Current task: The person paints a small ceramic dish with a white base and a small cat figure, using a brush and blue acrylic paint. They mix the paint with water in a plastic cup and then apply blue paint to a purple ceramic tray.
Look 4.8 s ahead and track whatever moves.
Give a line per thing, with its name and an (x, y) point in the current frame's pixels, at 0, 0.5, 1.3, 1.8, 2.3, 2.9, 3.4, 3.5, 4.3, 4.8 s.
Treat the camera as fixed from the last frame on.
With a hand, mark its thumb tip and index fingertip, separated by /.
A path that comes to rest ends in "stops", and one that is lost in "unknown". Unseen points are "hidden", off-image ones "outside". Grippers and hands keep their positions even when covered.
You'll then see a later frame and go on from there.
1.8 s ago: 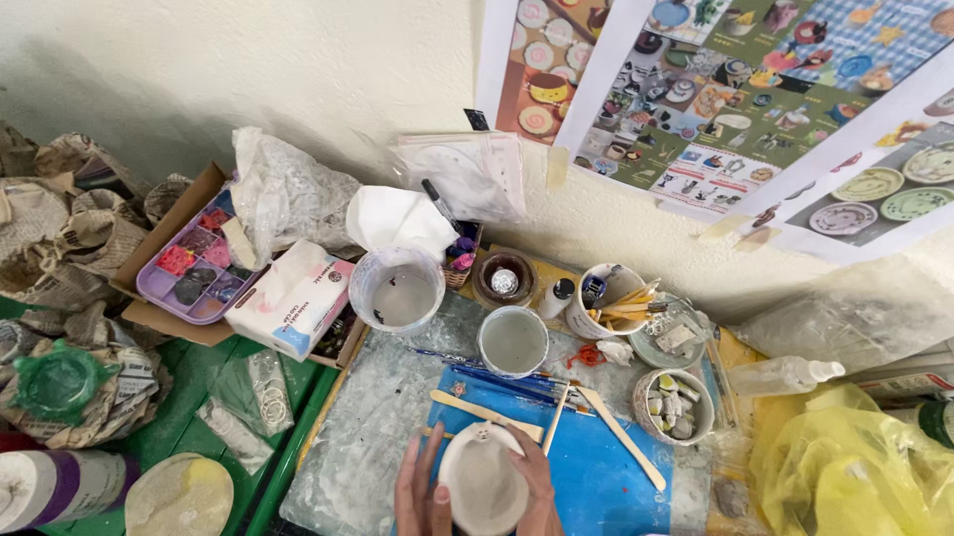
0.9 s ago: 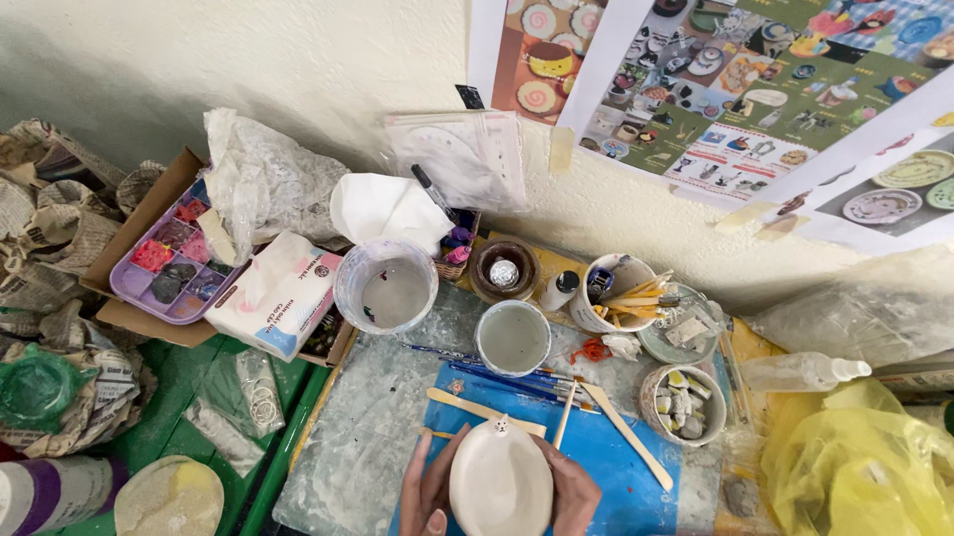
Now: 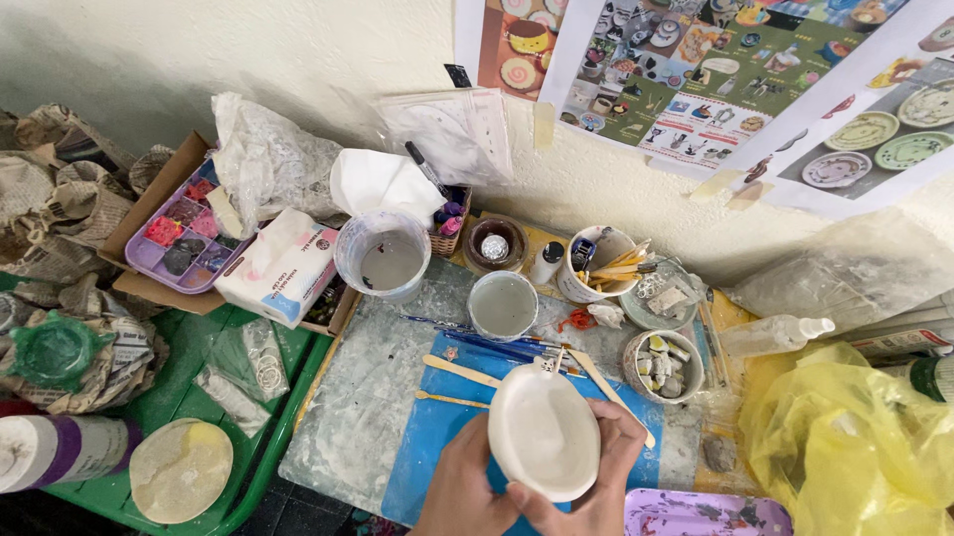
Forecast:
white ceramic dish with cat figure: (544, 432) (517, 405) (534, 438) (506, 446) (482, 430) (449, 414) (450, 412) (457, 410) (464, 402) (467, 410)
left hand: (535, 472)/(520, 409) (539, 450)/(543, 451) (548, 469)/(542, 424) (507, 465)/(509, 415) (444, 419)/(454, 398) (411, 401)/(420, 384) (408, 400)/(424, 379) (419, 396)/(431, 376) (424, 390)/(430, 363) (426, 393)/(444, 371)
right hand: (519, 483)/(595, 405) (494, 502)/(606, 425) (494, 521)/(625, 424) (544, 431)/(540, 399) (491, 439)/(527, 393) (482, 436)/(509, 396) (507, 433)/(506, 395) (504, 432)/(510, 394) (520, 417)/(522, 394) (529, 426)/(518, 408)

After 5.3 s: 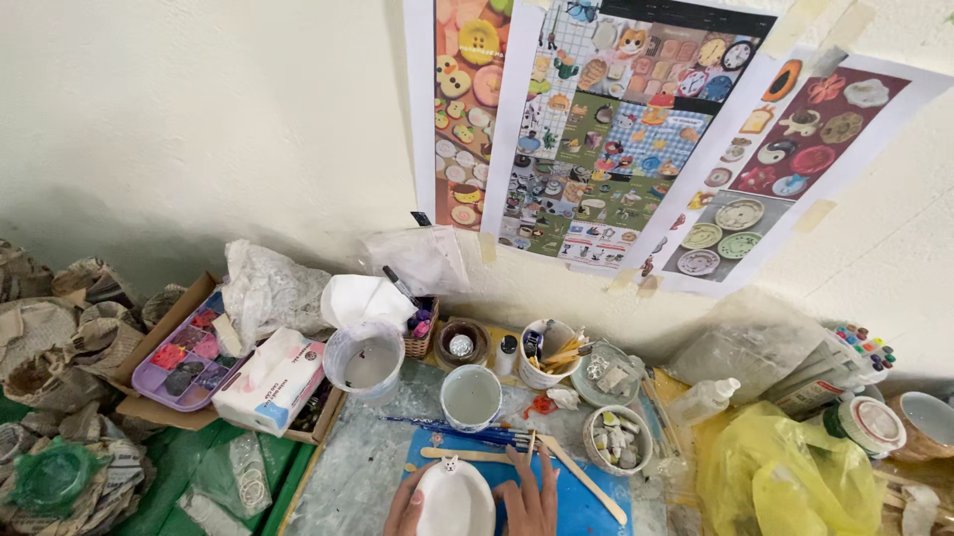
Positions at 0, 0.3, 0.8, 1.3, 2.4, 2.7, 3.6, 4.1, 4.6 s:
white ceramic dish with cat figure: (453, 500) (455, 500) (434, 501) (421, 507) outside outside outside outside (481, 482)
left hand: (418, 492)/(432, 466) (419, 486)/(436, 465) (397, 483)/(410, 462) (380, 490)/(399, 468) (389, 531)/(409, 511) (388, 531)/(407, 510) outside/(436, 527) (402, 525)/(406, 508) outside/(541, 511)
right hand: (499, 495)/(503, 502) (504, 494)/(499, 487) (484, 500)/(498, 497) (485, 495)/(491, 500) (537, 530)/outside outside outside outside outside

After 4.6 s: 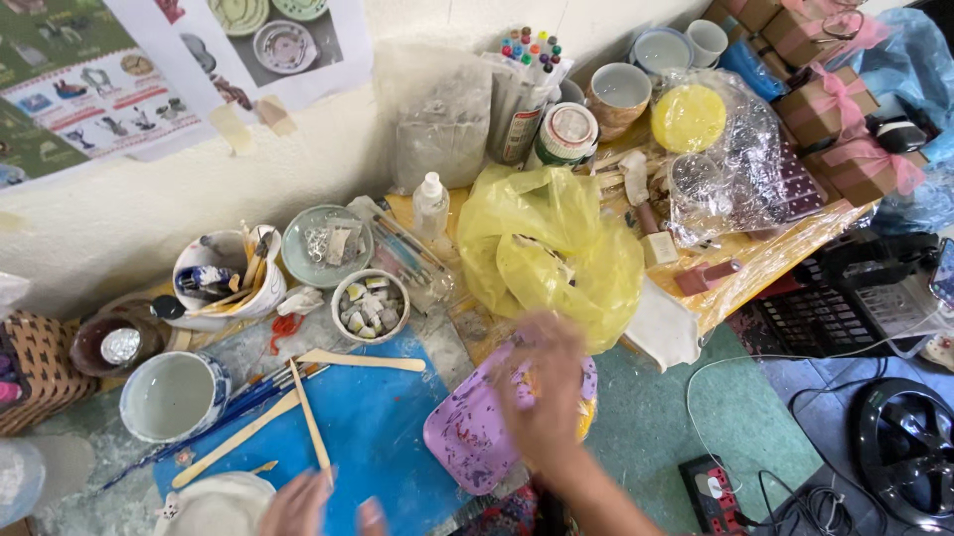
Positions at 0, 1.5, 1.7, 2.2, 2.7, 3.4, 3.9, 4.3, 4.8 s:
small white paint tube: hidden hidden hidden (557, 58) (624, 164) (557, 285) (569, 231) (520, 78) hidden
left hand: (350, 489)/(286, 480) (550, 205)/(553, 142) (544, 208)/(551, 144) (532, 198)/(542, 136) (578, 199)/(561, 172) (497, 286)/(491, 268) (471, 317)/(453, 291) (474, 326)/(444, 260) (432, 359)/(411, 292)
right hand: (498, 361)/(508, 352) (572, 175)/(590, 105) (599, 118)/(609, 64) (568, 45)/(570, 33) (681, 163)/(665, 163) (609, 307)/(604, 275) (617, 237)/(624, 235) (535, 66)/(538, 57) (528, 84)/(529, 35)

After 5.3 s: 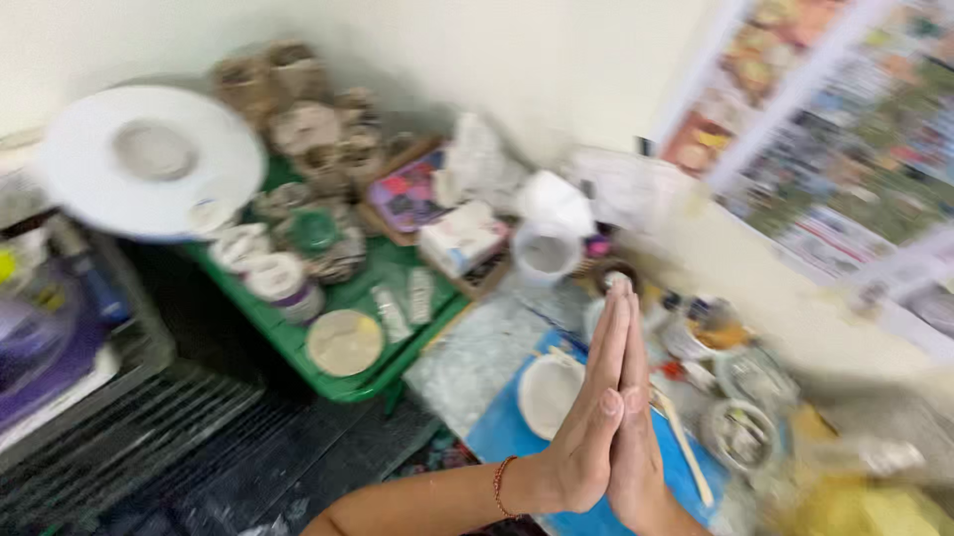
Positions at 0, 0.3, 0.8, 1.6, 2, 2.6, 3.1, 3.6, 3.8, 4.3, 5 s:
blue acrylic paint tube: hidden outside outside outside outside outside (139, 267) (504, 400) (571, 437) (715, 533) outside
black paint tube cap: hidden hidden outside outside outside outside (184, 333) (454, 418) (515, 438) outside outside
left hand: (611, 390)/(613, 294) (312, 338)/(324, 279) (158, 358)/(135, 321) (155, 370)/(108, 340) (32, 359)/outside (18, 351)/outside (326, 359)/(275, 316) (460, 416)/(472, 444) (514, 434)/(517, 465) (627, 528)/outside outside
right hand: (634, 384)/(634, 300) (340, 325)/(355, 262) (180, 327)/(181, 269) (149, 355)/(131, 333) (115, 360)/(106, 341) (106, 331)/(91, 316) (345, 258)/(333, 276) (534, 444)/(519, 428) (603, 488)/(581, 466) outside/(715, 524) outside

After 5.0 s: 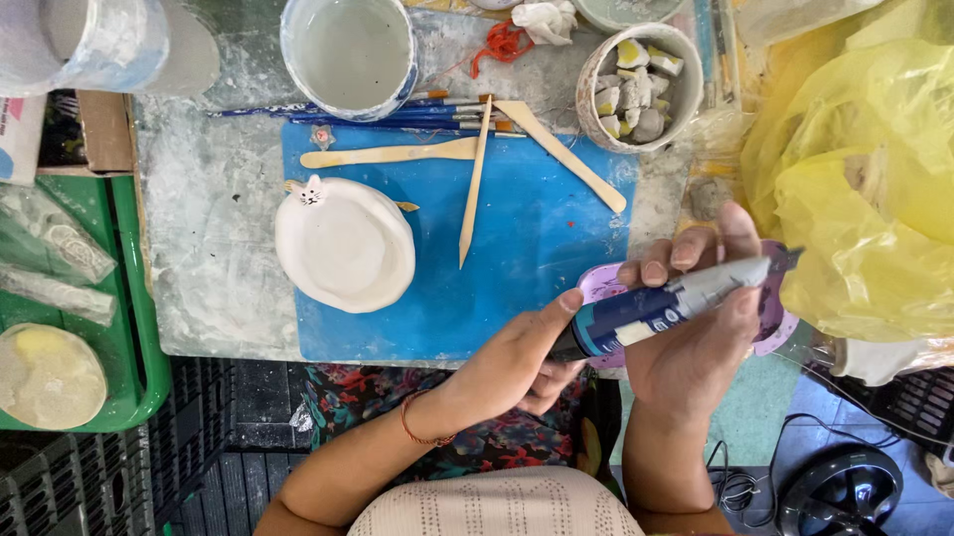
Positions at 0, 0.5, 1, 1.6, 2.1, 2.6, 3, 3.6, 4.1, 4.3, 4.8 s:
blue acrylic paint tube: (671, 302) (676, 312) (695, 328) (743, 319) (783, 351) (751, 345) (747, 342) (740, 338) stops
black paint tube cap: (563, 341) (570, 352) (581, 361) (594, 367) (596, 347) stops
left hand: (575, 296)/(556, 362) (580, 315)/(587, 360) (600, 352)/(593, 364) (595, 323)/(601, 399) (603, 368)/(616, 317) (598, 372)/(603, 320) (595, 366)/(600, 316) stops
right hand: (758, 306)/(716, 246) (770, 284)/(736, 218) (783, 327)/(743, 228) (798, 294)/(743, 302) (834, 354)/(799, 339) (770, 336)/(767, 329) stops

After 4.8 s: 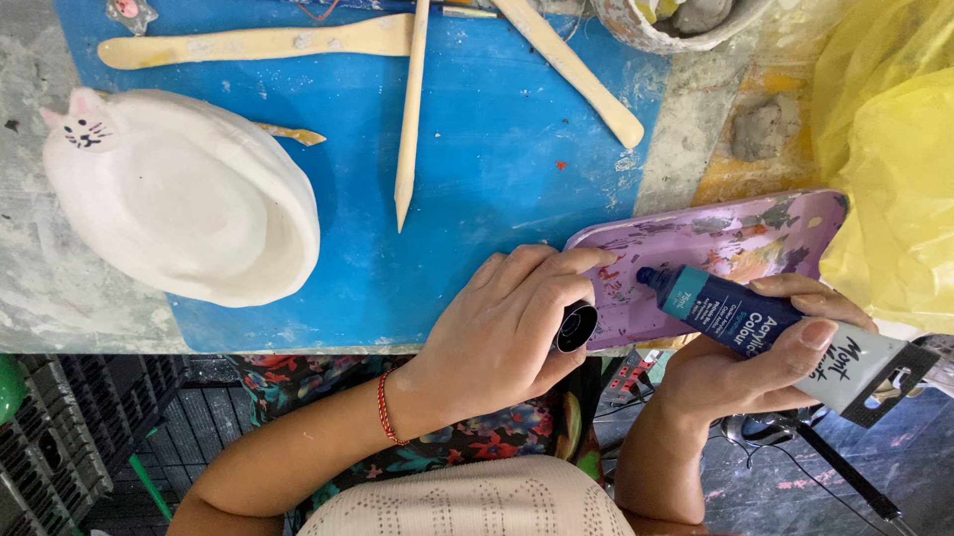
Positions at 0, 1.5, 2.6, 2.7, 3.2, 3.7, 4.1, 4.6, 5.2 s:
blue acrylic paint tube: (777, 332) (753, 367) outside outside outside outside outside outside outside
black paint tube cap: (575, 325) (582, 341) outside outside outside outside outside hidden hidden
left hand: (581, 346)/(582, 292) (583, 378)/(599, 308) outside outside outside outside outside outside outside
right hand: (825, 325)/(811, 300) (862, 391)/(791, 344) outside/(301, 488) outside/(64, 513) outside outside outside outside outside

